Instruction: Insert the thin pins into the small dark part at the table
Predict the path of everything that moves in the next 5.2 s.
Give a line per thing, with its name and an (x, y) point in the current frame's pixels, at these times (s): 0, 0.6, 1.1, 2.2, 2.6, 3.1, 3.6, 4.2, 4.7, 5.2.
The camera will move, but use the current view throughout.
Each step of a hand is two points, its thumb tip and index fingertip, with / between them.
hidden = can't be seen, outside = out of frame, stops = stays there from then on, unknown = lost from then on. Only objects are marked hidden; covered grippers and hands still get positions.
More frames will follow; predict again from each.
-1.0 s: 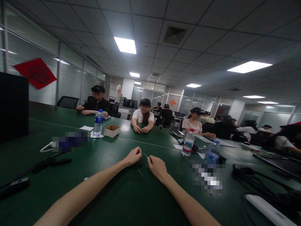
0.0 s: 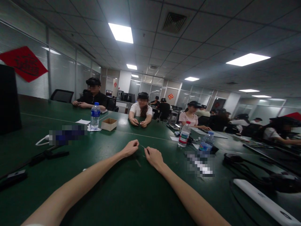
left hand: (137, 148)/(137, 147) (138, 144)/(139, 144) (141, 148)/(141, 144) (141, 142)/(140, 146) (140, 142)/(139, 145) (141, 142)/(139, 145) (141, 141)/(138, 145) (141, 143)/(139, 146) stops

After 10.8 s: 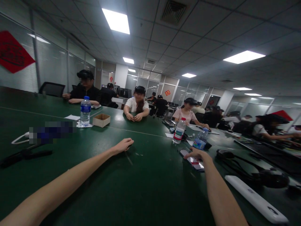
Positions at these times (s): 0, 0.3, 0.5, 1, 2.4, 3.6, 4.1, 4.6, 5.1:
thin metal pin tool: hidden hidden hidden hidden (135, 146) (133, 148) (126, 154) (132, 147) (132, 147)
right hand: (186, 156)/(190, 150) (187, 156)/(191, 151) (187, 156)/(190, 151) (188, 147)/(192, 142) (136, 148)/(136, 150) (134, 149)/(138, 153) (128, 155)/(133, 157) (133, 149)/(137, 153) (134, 149)/(137, 153)

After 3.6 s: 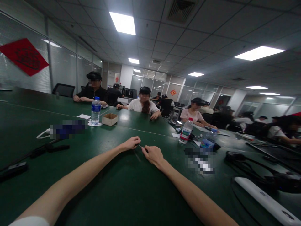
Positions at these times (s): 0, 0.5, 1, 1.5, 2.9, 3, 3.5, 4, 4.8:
thin metal pin tool: (141, 147) (135, 152) (140, 146) (140, 146) (140, 146) (140, 146) (139, 149) (137, 147) (143, 144)
right hand: (142, 148)/(146, 151) (137, 153)/(141, 155) (142, 147)/(145, 152) (142, 147)/(144, 151) (142, 148)/(145, 151) (142, 148)/(145, 151) (137, 152)/(142, 154) (138, 149)/(141, 153) (144, 146)/(145, 144)

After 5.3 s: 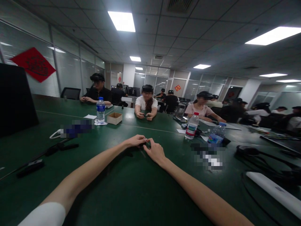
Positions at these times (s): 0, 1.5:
left hand: (148, 140)/(147, 142) (133, 155)/(133, 156)

